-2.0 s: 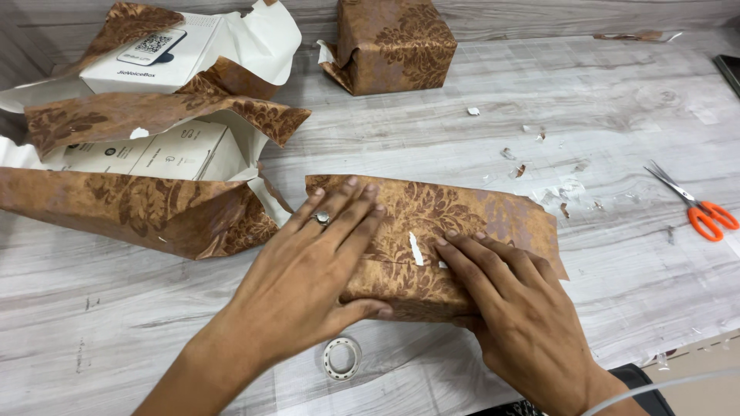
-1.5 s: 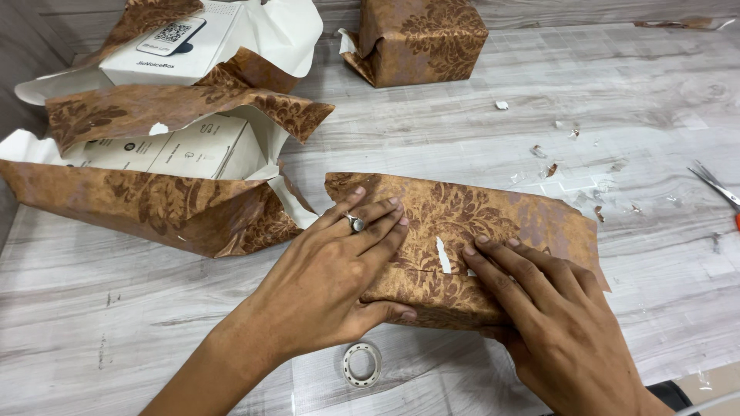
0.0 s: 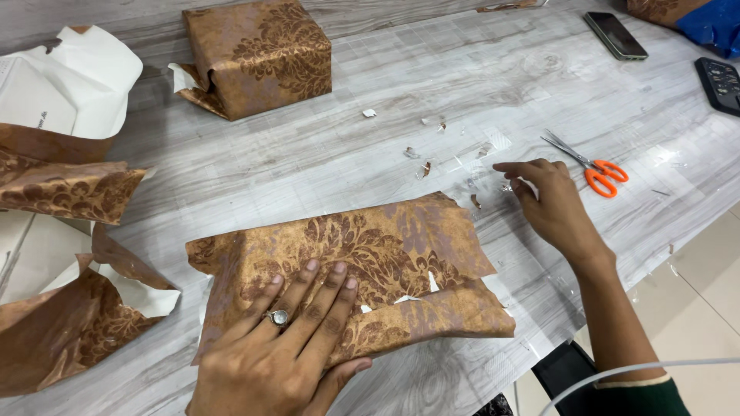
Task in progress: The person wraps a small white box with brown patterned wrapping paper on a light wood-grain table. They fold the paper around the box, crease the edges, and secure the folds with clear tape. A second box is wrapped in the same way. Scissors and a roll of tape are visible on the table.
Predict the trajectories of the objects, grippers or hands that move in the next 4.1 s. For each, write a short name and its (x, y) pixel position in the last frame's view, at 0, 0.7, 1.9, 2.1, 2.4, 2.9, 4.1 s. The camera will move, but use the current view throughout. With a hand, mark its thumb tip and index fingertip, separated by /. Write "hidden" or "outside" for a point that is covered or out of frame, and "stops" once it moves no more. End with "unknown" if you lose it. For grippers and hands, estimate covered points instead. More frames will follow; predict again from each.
box in brown patterned wrapping paper: (347, 281) (349, 282) (313, 303) (312, 308) (315, 306) (321, 308) (328, 311)
piece of clear tape: hidden (501, 207) (374, 274) (374, 281) (393, 298) (402, 306) (387, 322)
left hand: (368, 364)/(344, 286) (370, 363)/(347, 286) (397, 351)/(356, 299) (393, 354)/(354, 305) (394, 357)/(353, 301) (394, 355)/(370, 308) (407, 381)/(337, 290)
right hand: (511, 188)/(493, 167) (509, 201)/(503, 190) (374, 298)/(377, 248) (371, 303)/(381, 249) (385, 314)/(406, 275) (401, 319)/(412, 292) (453, 348)/(443, 340)

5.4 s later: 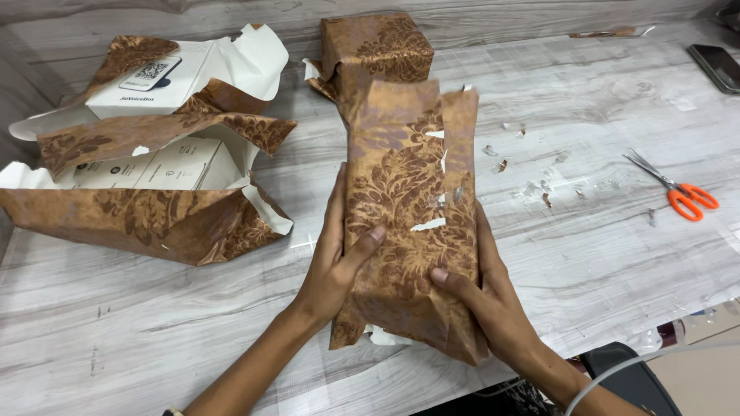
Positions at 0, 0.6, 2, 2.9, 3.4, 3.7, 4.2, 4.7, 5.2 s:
box in brown patterned wrapping paper: (410, 225) (379, 234) (405, 278) (384, 275) (388, 283) (395, 281) (397, 280) (391, 275) (392, 266)
piece of clear tape: (451, 196) (442, 261) hidden (424, 268) (426, 266) (433, 267) hidden hidden hidden
left hand: (381, 233)/(339, 168) (334, 270)/(291, 191) (355, 344)/(334, 285) (397, 221)/(340, 145) (401, 229)/(392, 206) (418, 237)/(413, 208) (423, 238)/(415, 208) (417, 237)/(411, 207) (410, 250)/(406, 225)
right hand: (438, 272)/(476, 205) (438, 294)/(461, 203) (503, 285)/(495, 208) (439, 215)/(426, 232) (448, 237)/(444, 241) (459, 252)/(450, 233) (441, 290)/(446, 279) (575, 326)/(574, 305) outside

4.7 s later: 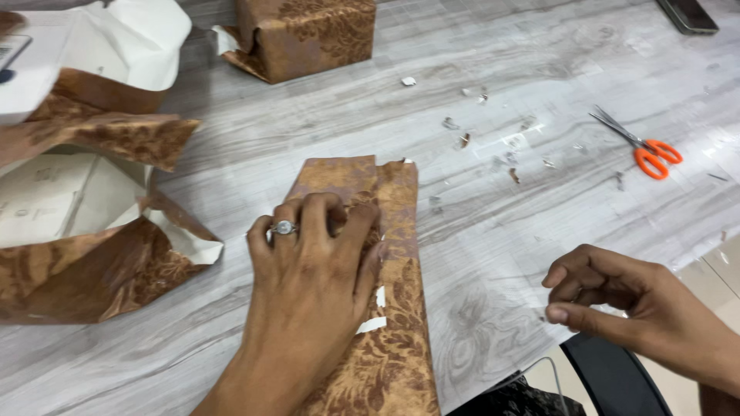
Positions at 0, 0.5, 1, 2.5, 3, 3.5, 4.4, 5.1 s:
box in brown patterned wrapping paper: (353, 303) (355, 283) (351, 277) (364, 318) (359, 313) (361, 309) stops
left hand: (379, 253)/(369, 213) (375, 259)/(368, 228) (372, 259)/(363, 227) (371, 269)/(377, 247) (385, 291)/(372, 248) (378, 281)/(377, 243) (386, 262)/(376, 245) (382, 280)/(374, 249)
right hand: (562, 316)/(559, 292) (724, 310)/(732, 304) (585, 262)/(584, 254) (398, 291)/(403, 271) (393, 290)/(399, 273) (404, 299)/(407, 288) (454, 280)/(416, 262) (464, 277)/(428, 261)

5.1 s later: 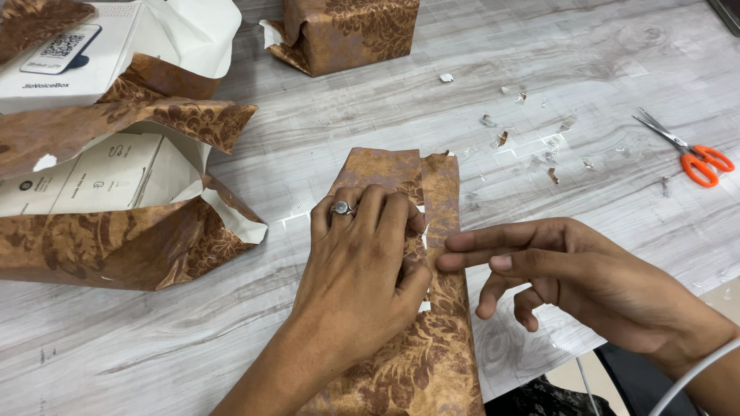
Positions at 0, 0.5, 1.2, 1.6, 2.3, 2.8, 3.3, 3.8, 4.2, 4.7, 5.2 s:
box in brown patterned wrapping paper: (393, 291) (394, 292) (390, 288) (393, 290) (396, 290) (397, 289) (396, 292) (389, 302) (399, 287) (406, 282) (401, 331)
left hand: (413, 267)/(405, 237) (425, 272)/(404, 239) (419, 270)/(403, 234) (414, 266)/(407, 237) (408, 261)/(406, 235) (411, 258)/(407, 236) (411, 261)/(406, 238) (310, 214)/(301, 185) (338, 287)/(304, 189) (342, 393)/(284, 315) outside/(310, 375)
right hand: (497, 266)/(458, 250) (464, 257)/(447, 237) (497, 242)/(446, 261) (485, 242)/(450, 261) (488, 241)/(432, 264) (479, 239)/(427, 262) (511, 239)/(456, 253) (482, 276)/(481, 224) (447, 324)/(485, 220) (449, 351)/(455, 288) (464, 347)/(475, 315)

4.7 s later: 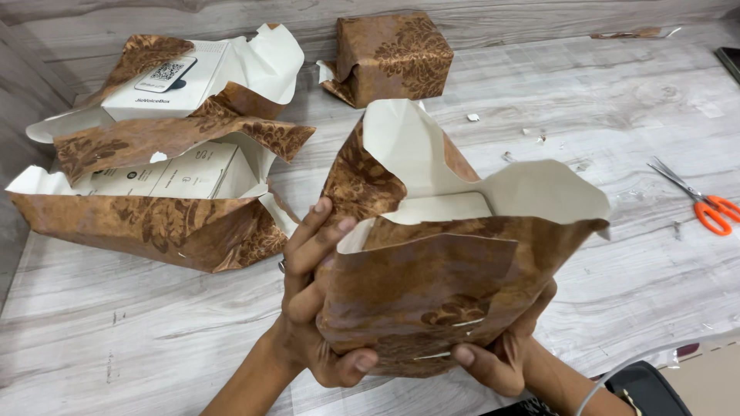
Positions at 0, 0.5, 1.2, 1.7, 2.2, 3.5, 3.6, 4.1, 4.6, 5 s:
box in brown patterned wrapping paper: (428, 272) (422, 304) (406, 303) (411, 304) (412, 298) (412, 275) (412, 272) (402, 276) stops
left hand: (371, 350)/(336, 273) (380, 385)/(346, 331) (417, 392)/(410, 294) (412, 406)/(417, 284) (413, 369)/(406, 291) (411, 239)/(401, 205) (413, 239)/(399, 193) (377, 221)/(346, 140) (378, 222)/(330, 117) (408, 189)/(393, 143)
right hand: (460, 346)/(468, 286) (474, 326)/(485, 295) (447, 367)/(449, 275) (453, 387)/(436, 284) (525, 307)/(463, 253) (431, 284)/(430, 264) (429, 290)/(426, 264) (436, 305)/(418, 273) (424, 334)/(415, 277) (428, 337)/(415, 278)

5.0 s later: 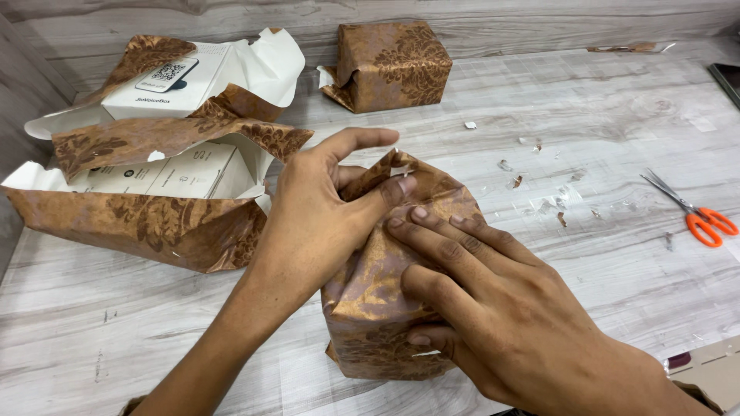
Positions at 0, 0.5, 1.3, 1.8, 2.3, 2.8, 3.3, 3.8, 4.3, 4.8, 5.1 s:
box in brown patterned wrapping paper: (400, 277) (402, 282) (410, 295) (406, 288) (408, 288) (402, 292) (402, 287) (434, 278) (463, 248) stops
left hand: (406, 189)/(392, 143) (411, 214)/(424, 192) (406, 295)/(409, 251) (396, 296)/(352, 196) (370, 305)/(384, 283) (411, 353)/(383, 313) (437, 356)/(402, 285) (464, 337)/(441, 243) (485, 308)/(477, 237) (472, 305)/(458, 255) (472, 303)/(460, 256)
right hand: (423, 336)/(411, 276) (430, 345)/(410, 282) (424, 370)/(422, 244) (424, 360)/(427, 257) (427, 366)/(412, 294) (427, 359)/(419, 295) (422, 347)/(420, 289) (446, 338)/(452, 283) (569, 274)/(581, 225) (655, 302)/(652, 287) (645, 308)/(646, 299)

